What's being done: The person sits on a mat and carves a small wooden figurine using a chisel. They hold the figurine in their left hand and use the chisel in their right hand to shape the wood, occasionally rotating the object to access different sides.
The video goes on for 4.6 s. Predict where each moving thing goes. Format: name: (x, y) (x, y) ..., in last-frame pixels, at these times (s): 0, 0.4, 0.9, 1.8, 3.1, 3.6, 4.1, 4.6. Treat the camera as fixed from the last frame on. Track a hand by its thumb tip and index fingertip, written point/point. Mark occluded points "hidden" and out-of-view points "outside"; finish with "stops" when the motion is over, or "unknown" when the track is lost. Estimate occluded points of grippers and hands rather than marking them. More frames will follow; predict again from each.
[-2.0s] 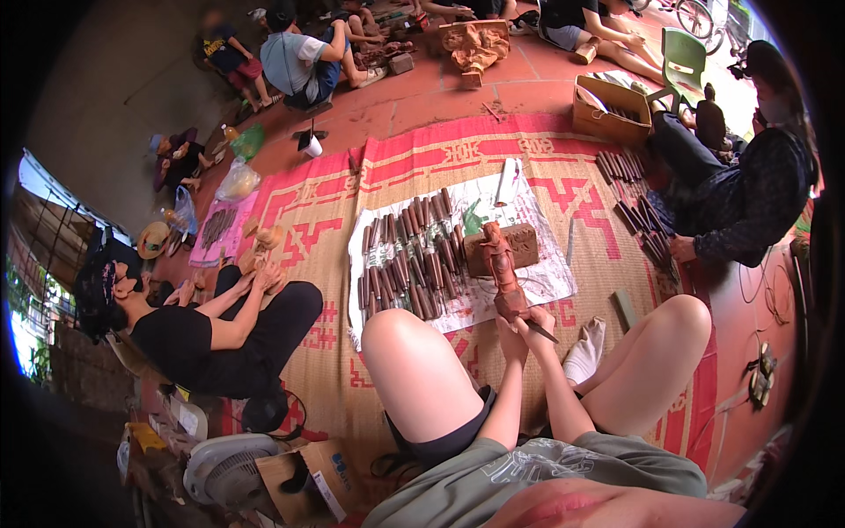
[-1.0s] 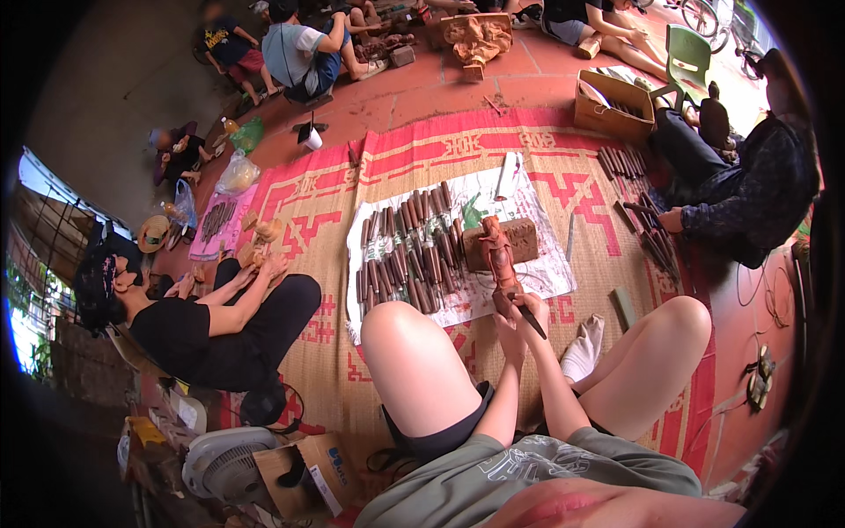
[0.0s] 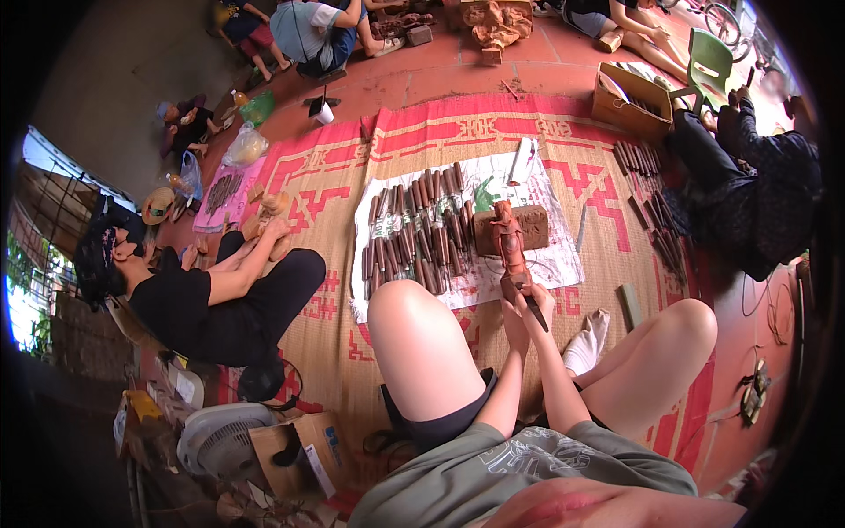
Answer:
dark slim carving chisel: (533, 308) (532, 318) (535, 323) (538, 316) (532, 317) (537, 318) (547, 305) (558, 296)
right hand: (521, 299)/(525, 299) (520, 302)/(525, 302) (519, 306)/(524, 306) (526, 301)/(531, 301) (529, 302)/(534, 303) (521, 304)/(526, 303) (531, 287)/(534, 290) (535, 281)/(536, 283)

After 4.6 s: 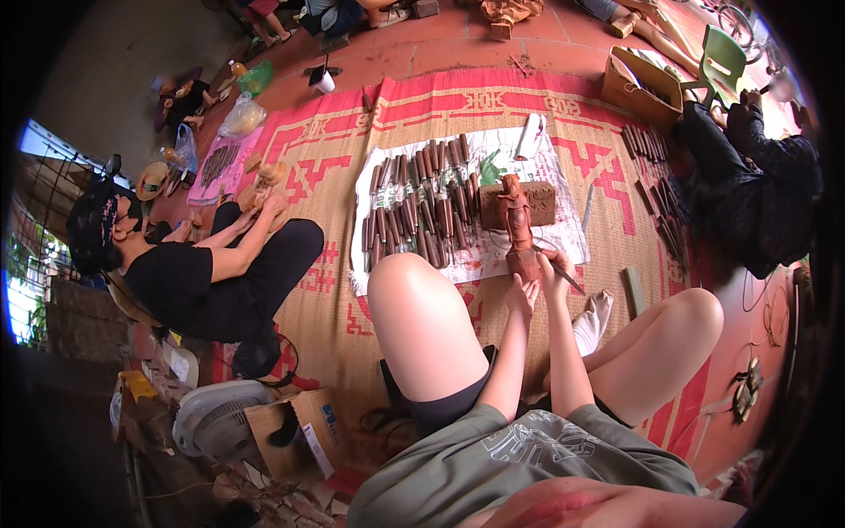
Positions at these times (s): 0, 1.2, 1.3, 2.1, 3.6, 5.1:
dark slim carving chisel: (562, 273) (548, 275) (545, 278) (550, 288) (540, 285) (548, 287)
right hand: (540, 256)/(541, 259) (530, 262)/(535, 263) (530, 266)/(534, 267) stops

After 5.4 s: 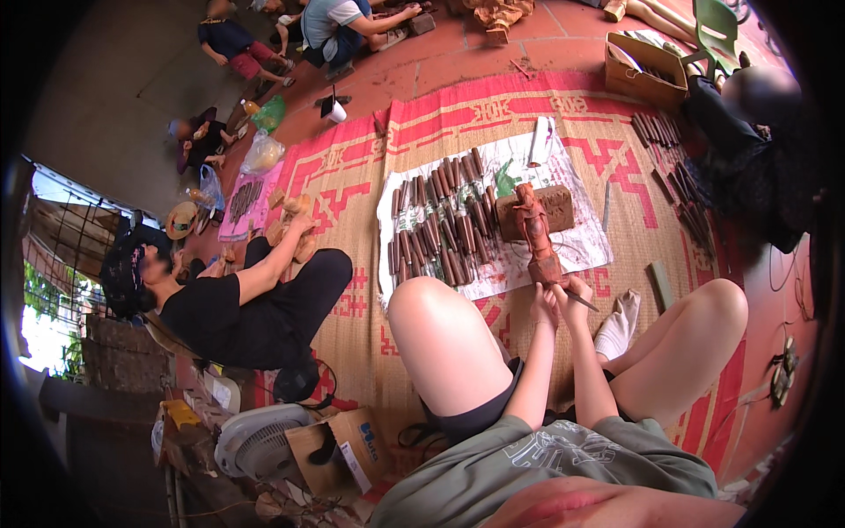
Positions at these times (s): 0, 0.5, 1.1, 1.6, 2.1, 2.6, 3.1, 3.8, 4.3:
reddish carved wooden figurine: (537, 234) (541, 233) (540, 233) (537, 235) (547, 234) (569, 238) (564, 241) (543, 230) (536, 227)
dark slim carving chisel: (577, 297) (581, 290) (570, 303) (571, 292) (568, 283) (561, 306) (559, 303) (562, 279) (559, 275)
left hand: (537, 281)/(554, 284) (539, 280)/(554, 282) (534, 282)/(549, 283) (528, 278)/(542, 281) (493, 247)/(497, 246) (387, 218)/(382, 194) (486, 226)/(481, 214) (509, 251)/(516, 252) (524, 267)/(536, 271)
right hand: (558, 285)/(562, 286) (561, 276)/(565, 277) (549, 287)/(554, 289) (557, 281)/(561, 280) (556, 273)/(561, 272) (554, 284)/(557, 283) (548, 296)/(553, 295) (550, 266)/(554, 266) (547, 274)/(553, 273)

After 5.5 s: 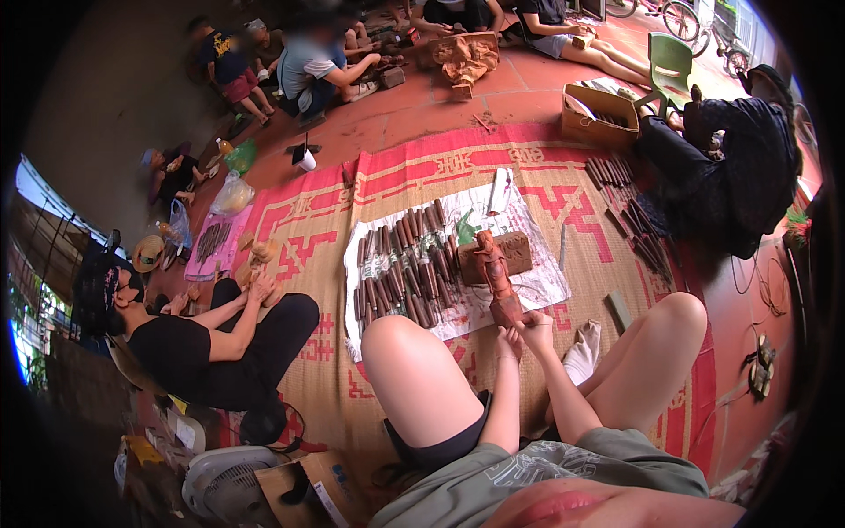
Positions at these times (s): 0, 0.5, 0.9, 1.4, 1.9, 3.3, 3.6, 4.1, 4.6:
dark slim carving chisel: (526, 326) (531, 312) (532, 307) (541, 317) (531, 319) (529, 335) (527, 329) (543, 320) (545, 314)

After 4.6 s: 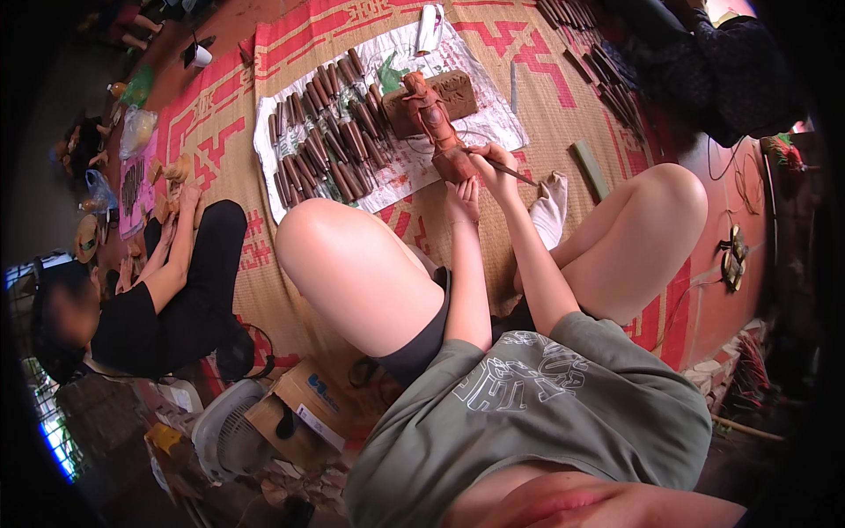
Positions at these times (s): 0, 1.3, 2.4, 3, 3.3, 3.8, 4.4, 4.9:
reddish carved wooden figurine: (436, 125) (429, 123) (416, 131) (430, 125) (428, 126) stops
dark slim carving chisel: (500, 166) (498, 155) (494, 158) (486, 160) (495, 171) (480, 177) (476, 180) (475, 194)
left hand: (441, 180)/(460, 174) (463, 156)/(420, 144) (455, 173)/(396, 161) (464, 166)/(417, 158) (456, 170)/(414, 162) stops
right hand: (473, 159)/(475, 161) (490, 156)/(493, 161) (473, 151)/(473, 155) (472, 153)/(471, 158) (471, 162)/(472, 167) (451, 165)/(455, 163) (448, 170)/(453, 167) (451, 182)/(454, 178)

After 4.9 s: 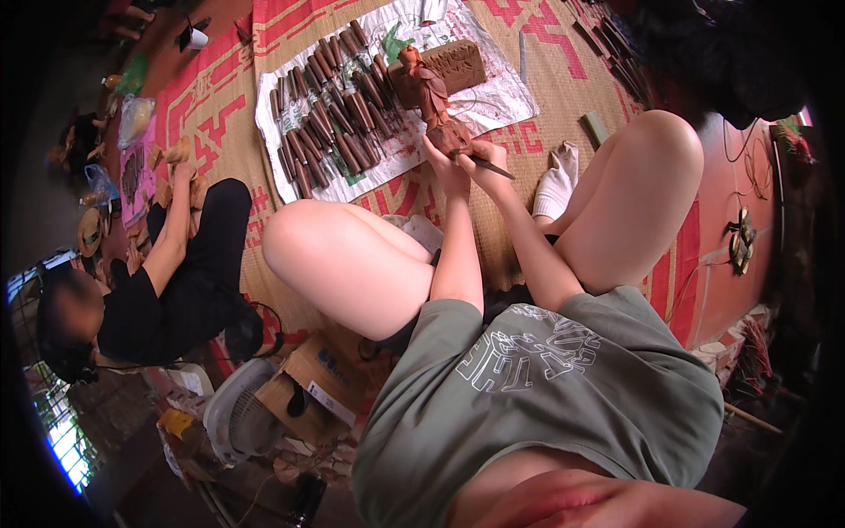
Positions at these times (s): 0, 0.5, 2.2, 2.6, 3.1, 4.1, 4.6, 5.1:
dark slim carving chisel: (486, 165) (482, 149) (491, 140) (492, 144) (523, 139) (518, 137) (494, 126) (505, 125)
left hand: (466, 144)/(422, 135) (466, 143)/(425, 132) (475, 146)/(433, 139) (477, 142)/(432, 136) (453, 132)/(419, 136) (480, 125)/(433, 121) (472, 118)/(443, 134) (478, 116)/(448, 131)
right hand: (462, 152)/(465, 148) (461, 144)/(464, 139) (464, 138)/(468, 136) (463, 137)/(467, 137) (493, 125)/(493, 126) (490, 118)/(495, 119) (470, 118)/(471, 114) (471, 118)/(476, 116)

